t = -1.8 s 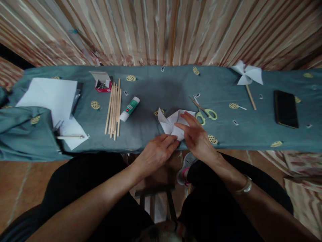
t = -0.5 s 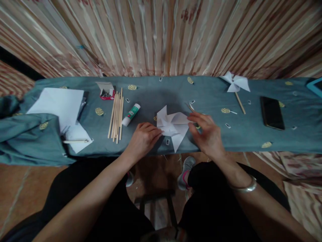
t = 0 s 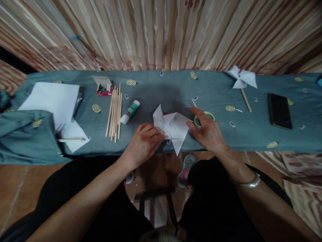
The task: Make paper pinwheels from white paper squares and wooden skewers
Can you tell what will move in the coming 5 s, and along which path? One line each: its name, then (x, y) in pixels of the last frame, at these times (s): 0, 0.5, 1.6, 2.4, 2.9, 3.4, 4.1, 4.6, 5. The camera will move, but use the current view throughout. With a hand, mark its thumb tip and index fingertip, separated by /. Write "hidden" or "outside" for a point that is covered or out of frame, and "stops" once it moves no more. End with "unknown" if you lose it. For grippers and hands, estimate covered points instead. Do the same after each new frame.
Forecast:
left hand: (164, 140)/(165, 139) (151, 128)/(156, 128) (165, 140)/(167, 139) (169, 147)/(171, 142) stops
right hand: (188, 122)/(186, 110) (185, 125)/(183, 117) (192, 131)/(182, 128) (175, 130)/(174, 130) (172, 127)/(172, 130) (173, 127)/(171, 129) (173, 128)/(168, 128) (173, 128)/(165, 127) (176, 132)/(162, 126)

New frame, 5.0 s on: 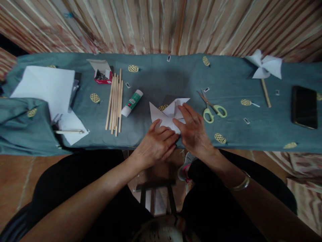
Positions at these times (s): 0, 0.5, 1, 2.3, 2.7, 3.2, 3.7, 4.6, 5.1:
left hand: (175, 145)/(178, 138) (150, 131)/(157, 127) (163, 121)/(163, 122) (166, 120)/(166, 120) (166, 121)/(166, 120) (166, 121)/(166, 121) (166, 121)/(166, 120) (157, 122)/(157, 119) (160, 114)/(167, 118)
right hand: (182, 127)/(167, 120) (183, 129)/(169, 121) (182, 127)/(170, 122) (187, 127)/(175, 115) (186, 127)/(174, 116) (185, 126)/(172, 118) (183, 127)/(172, 121) (179, 123)/(171, 123) (175, 121)/(170, 121)

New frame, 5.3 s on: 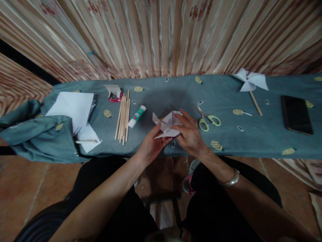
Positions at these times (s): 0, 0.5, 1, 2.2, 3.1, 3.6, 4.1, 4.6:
white paper pinwheel without a stick: (169, 126) (161, 121) (155, 120) (157, 123) (159, 126) stops
left hand: (161, 123)/(169, 124) (164, 122)/(162, 118) (158, 121)/(157, 116) (157, 125)/(155, 120) (160, 128)/(159, 126) (161, 128)/(160, 126) stops
right hand: (175, 131)/(170, 130) (169, 138)/(160, 122) (158, 142)/(153, 122) (156, 127)/(159, 123) (155, 129)/(157, 125) (156, 130)/(158, 126) stops

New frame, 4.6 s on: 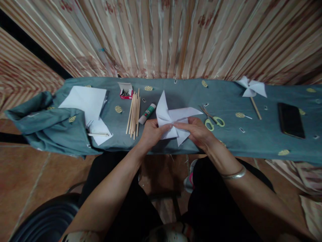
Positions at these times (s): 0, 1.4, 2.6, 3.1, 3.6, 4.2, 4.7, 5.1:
left hand: (173, 126)/(171, 125) (175, 120)/(172, 115) (172, 117)/(172, 118) (172, 119)/(171, 119) stops

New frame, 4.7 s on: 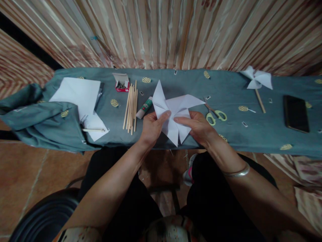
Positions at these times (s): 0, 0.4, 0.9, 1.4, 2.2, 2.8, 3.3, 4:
white paper pinwheel without a stick: (172, 116) (174, 115) (174, 117) (162, 109) (166, 108) stops
left hand: (172, 112)/(170, 114) (173, 113)/(172, 115) (175, 117)/(172, 117) (164, 108)/(160, 108) (166, 108)/(162, 107) (167, 108)/(164, 107) stops
right hand: (172, 119)/(172, 116) (174, 116)/(174, 116) (174, 117)/(175, 117) (179, 125)/(171, 121) (171, 117)/(171, 119) (172, 114)/(173, 118) stops

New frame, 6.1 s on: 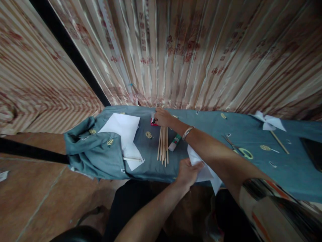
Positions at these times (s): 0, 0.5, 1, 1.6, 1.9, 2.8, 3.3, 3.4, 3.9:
white paper pinwheel without a stick: (204, 166) (202, 166) (202, 163) (184, 143) (188, 138) (202, 135) (204, 138) stops
small metal thumbtack: hidden hidden (157, 112) (209, 146) (209, 143) (216, 141) (211, 143) (210, 143) (207, 141)
left hand: (209, 161)/(206, 163) (210, 161)/(205, 164) (205, 160)/(202, 161) (186, 145)/(180, 143) (192, 139)/(184, 136) (204, 136)/(200, 137) (207, 139)/(204, 139) stops
right hand: (156, 120)/(156, 120) (155, 119)/(155, 120) (158, 111)/(158, 115) (209, 146)/(209, 148) (210, 144)/(207, 144) (219, 142)/(216, 142) (214, 144)/(211, 144) (212, 144)/(210, 144) (210, 144)/(208, 144)

